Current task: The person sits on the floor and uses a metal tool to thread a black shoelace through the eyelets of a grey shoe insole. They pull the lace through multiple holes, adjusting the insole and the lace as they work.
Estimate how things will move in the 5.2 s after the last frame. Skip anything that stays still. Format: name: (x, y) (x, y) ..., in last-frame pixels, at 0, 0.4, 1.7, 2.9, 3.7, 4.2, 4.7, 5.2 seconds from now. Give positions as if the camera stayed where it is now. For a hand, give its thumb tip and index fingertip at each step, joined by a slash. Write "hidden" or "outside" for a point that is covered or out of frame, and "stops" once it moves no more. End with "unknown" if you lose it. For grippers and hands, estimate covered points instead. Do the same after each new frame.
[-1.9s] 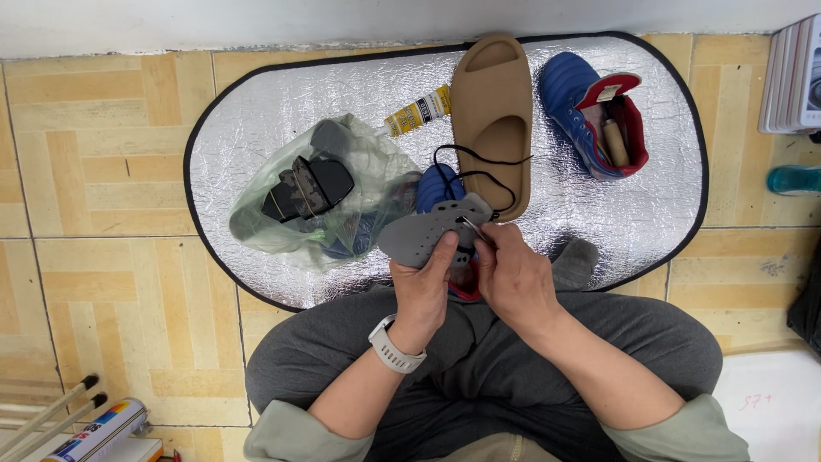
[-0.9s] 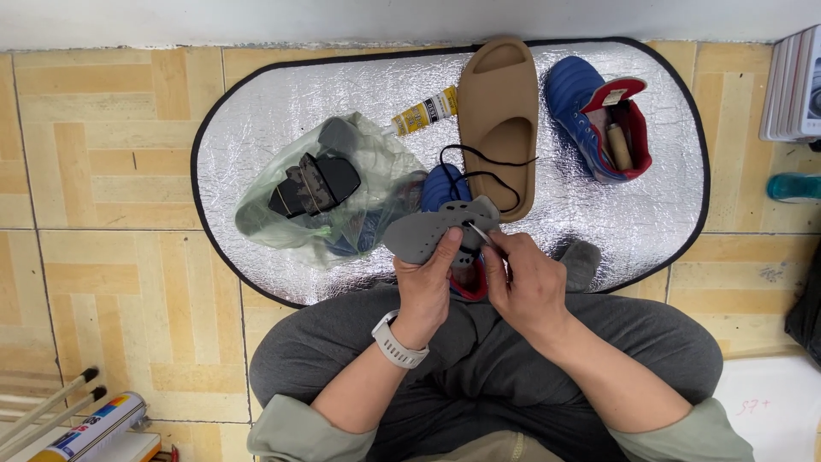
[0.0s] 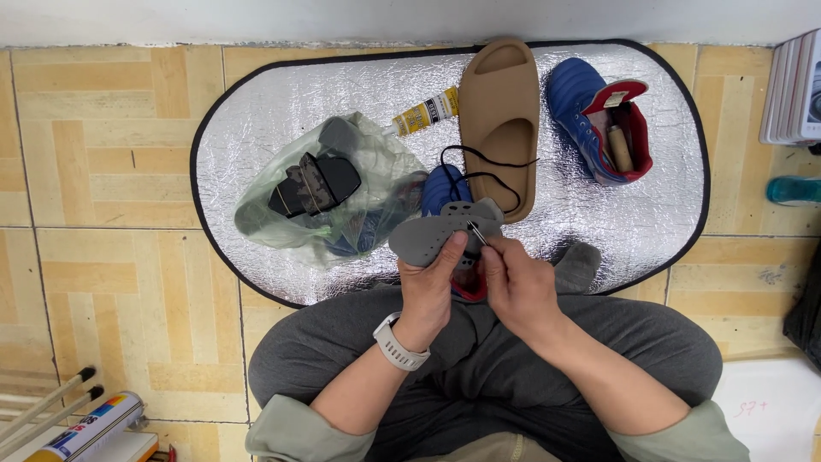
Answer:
grey perforated insole: (444, 230) (444, 229) (405, 229) (401, 234) (465, 292) (467, 273) (465, 268) (464, 265)
black shoelace: (482, 175) (483, 175) (470, 213) (633, 244) (534, 176) (527, 167) (526, 161) (518, 157)
metal tweezers: (480, 236) (482, 243) (488, 239) hidden (517, 254) (512, 243) (515, 246) (508, 248)
left hand: (457, 238)/(449, 219) (454, 235)/(450, 223) (394, 226)/(380, 204) (381, 230)/(385, 224) (480, 283)/(489, 283) (470, 269)/(454, 225) (468, 267)/(458, 234) (470, 266)/(461, 244)
right hand: (488, 246)/(483, 242) (498, 247)/(476, 256) (466, 260)/(470, 240) outside (495, 278)/(485, 246) (504, 253)/(493, 239) (496, 265)/(491, 258) (493, 266)/(487, 258)

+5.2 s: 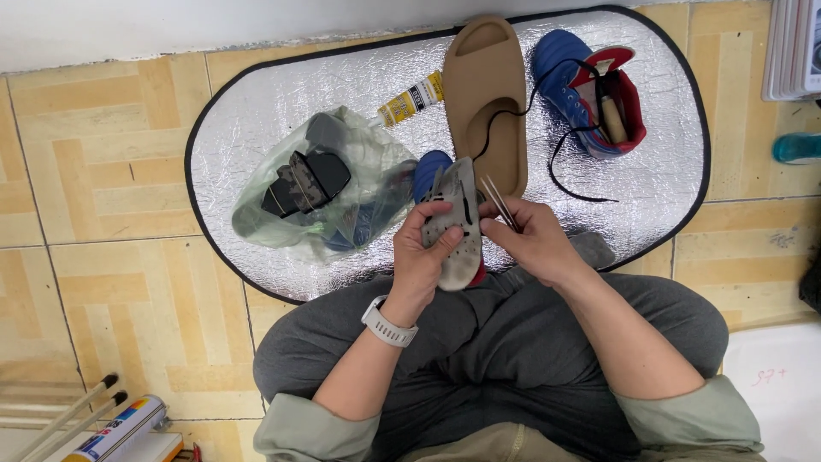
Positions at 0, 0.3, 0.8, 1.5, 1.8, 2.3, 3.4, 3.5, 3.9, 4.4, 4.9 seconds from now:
grey perforated insole: (458, 226) (457, 224) (454, 223) (445, 216) (444, 210) (442, 207) (443, 212) stops
black shoelace: (503, 113) (506, 111) (504, 111) (493, 110) stops
metal tweezers: (500, 205) (504, 201) (521, 188) (473, 231) (470, 223) (469, 222) (459, 222) (462, 222) (462, 225) (465, 229) (469, 220)
left hand: (463, 226)/(453, 206) (460, 225)/(445, 210) (454, 223)/(444, 211) (450, 218)/(431, 201) (449, 214)/(434, 202) (449, 214)/(436, 204) (451, 222)/(443, 202) stops
right hand: (487, 225)/(480, 218) (494, 219)/(487, 225) (508, 200)/(500, 197) (497, 241)/(481, 236) (491, 234)/(478, 227) (486, 232)/(477, 227) (476, 229)/(471, 225) (474, 230)/(469, 226) (474, 235)/(466, 225) (490, 232)/(474, 238) (493, 219)/(476, 242)

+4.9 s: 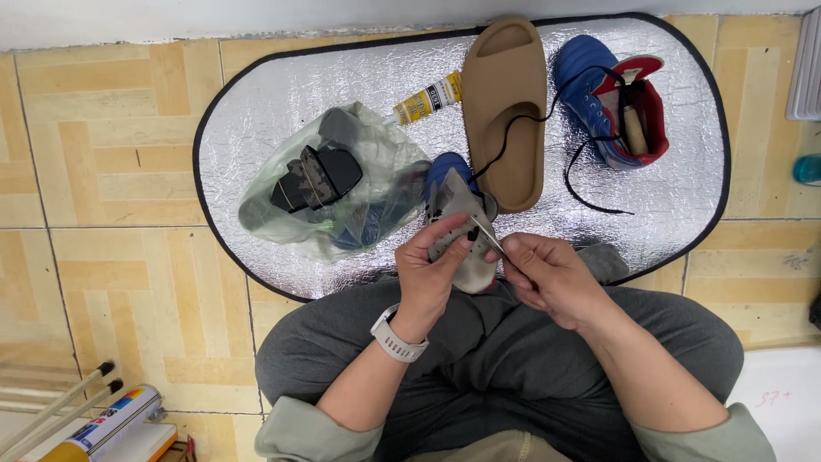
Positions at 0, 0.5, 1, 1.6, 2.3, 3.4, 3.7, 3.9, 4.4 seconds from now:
metal tweezers: (489, 237) (484, 240) (485, 250) (496, 240) (485, 245) (497, 252) (504, 264) (505, 262) (495, 252)
left hand: (470, 237)/(458, 214) (474, 240)/(461, 213) (475, 243)/(461, 216) (458, 234)/(443, 207) (471, 240)/(462, 217) (461, 234)/(445, 205) (463, 234)/(445, 205) (464, 235)/(446, 205) (470, 239)/(455, 209)
right hand: (514, 238)/(494, 260) (504, 240)/(496, 260) (508, 242)/(499, 281) (511, 255)/(508, 239) (507, 254)/(498, 274) (527, 248)/(514, 284) (518, 248)/(505, 284) (517, 241)/(506, 276) (509, 241)/(501, 264)

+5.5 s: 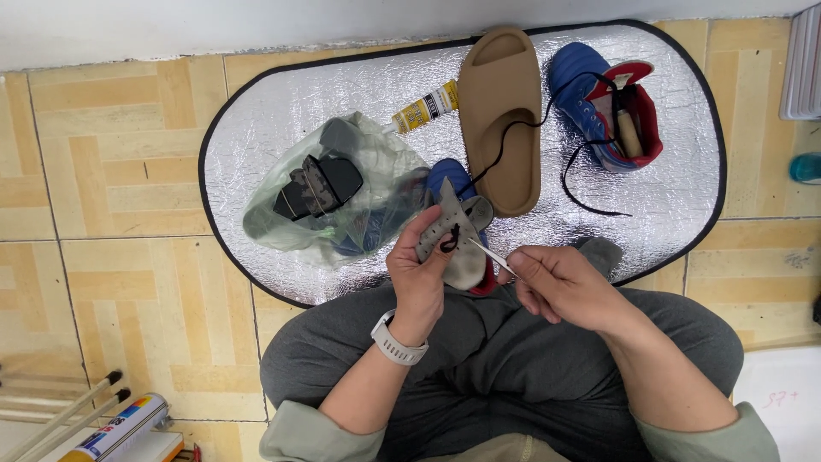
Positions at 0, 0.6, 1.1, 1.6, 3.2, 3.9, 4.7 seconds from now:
grey perforated insole: (454, 235) (461, 234) (462, 234) (459, 233) (441, 220) (433, 234) (450, 243)
black shoelace: (514, 123) (513, 122) (513, 121) (515, 123) (550, 147) (506, 130) (506, 137)
metal tweezers: (494, 257) (500, 260) (477, 245) (478, 265) hidden (491, 234) (482, 254)
left hand: (453, 235)/(436, 208) (467, 243)/(452, 213) (472, 246)/(456, 216) (462, 240)/(448, 212) (423, 224)/(425, 213) (431, 247)/(435, 228) (456, 257)/(462, 234)
right hand: (519, 251)/(509, 292) (508, 243)/(500, 273) (498, 252)/(491, 260) (488, 272)/(485, 265) outside (514, 238)/(505, 242) (504, 247)/(502, 271)

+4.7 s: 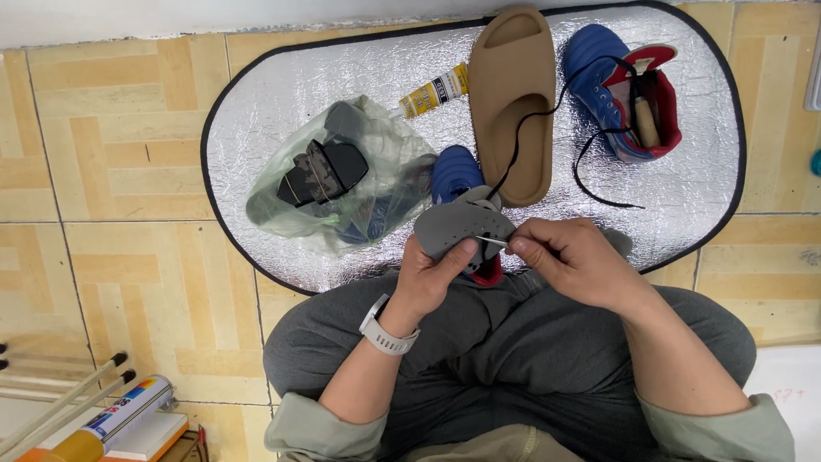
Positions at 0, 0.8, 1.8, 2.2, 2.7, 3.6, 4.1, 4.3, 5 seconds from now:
metal tweezers: (495, 241) (493, 240) (502, 246) (505, 246) (501, 242) (512, 243) (507, 243) (504, 242) (499, 241)
right hand: (519, 235)/(515, 259) (509, 243)/(505, 242) (529, 238)/(528, 276) (530, 237)/(531, 276) (519, 241)/(520, 262) (515, 241)/(522, 235) (512, 246)/(526, 252) (510, 243)/(521, 250) (512, 233)/(520, 250)

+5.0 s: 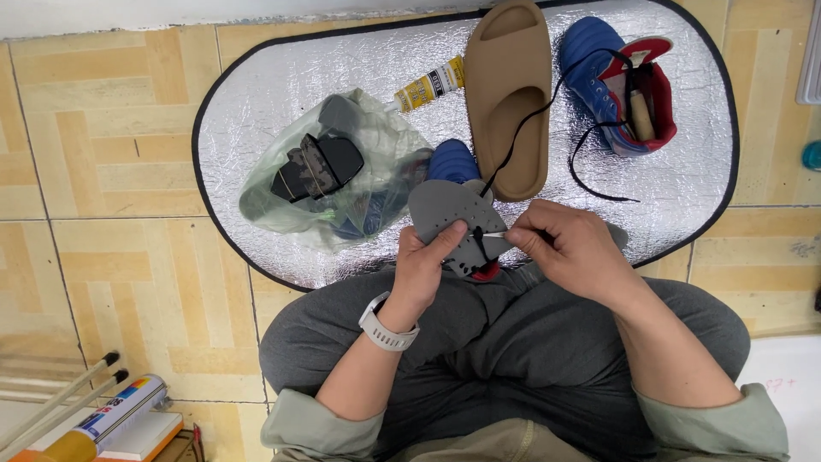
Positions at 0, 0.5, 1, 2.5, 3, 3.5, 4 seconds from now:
grey perforated insole: (457, 223) (460, 223) (458, 223) (457, 222) (456, 222) (456, 223) (429, 213)
black shoelace: (525, 122) (527, 119) (524, 120) (532, 142) (533, 141) (533, 144) (518, 138)
metal tweezers: (496, 235) (497, 239) (505, 238) (503, 234) (509, 235) (518, 236) (600, 220)
left hand: (456, 225)/(461, 220) (459, 225)/(464, 221) (456, 226)/(463, 222) (456, 225)/(464, 224) (456, 224)/(464, 221) (456, 226)/(464, 220) (428, 215)/(432, 207)
right hand: (509, 227)/(518, 244) (514, 226)/(515, 254) (511, 242)/(517, 236) (513, 228)/(519, 236) (508, 240)/(520, 237) (513, 241)/(521, 238) (606, 233)/(595, 215)

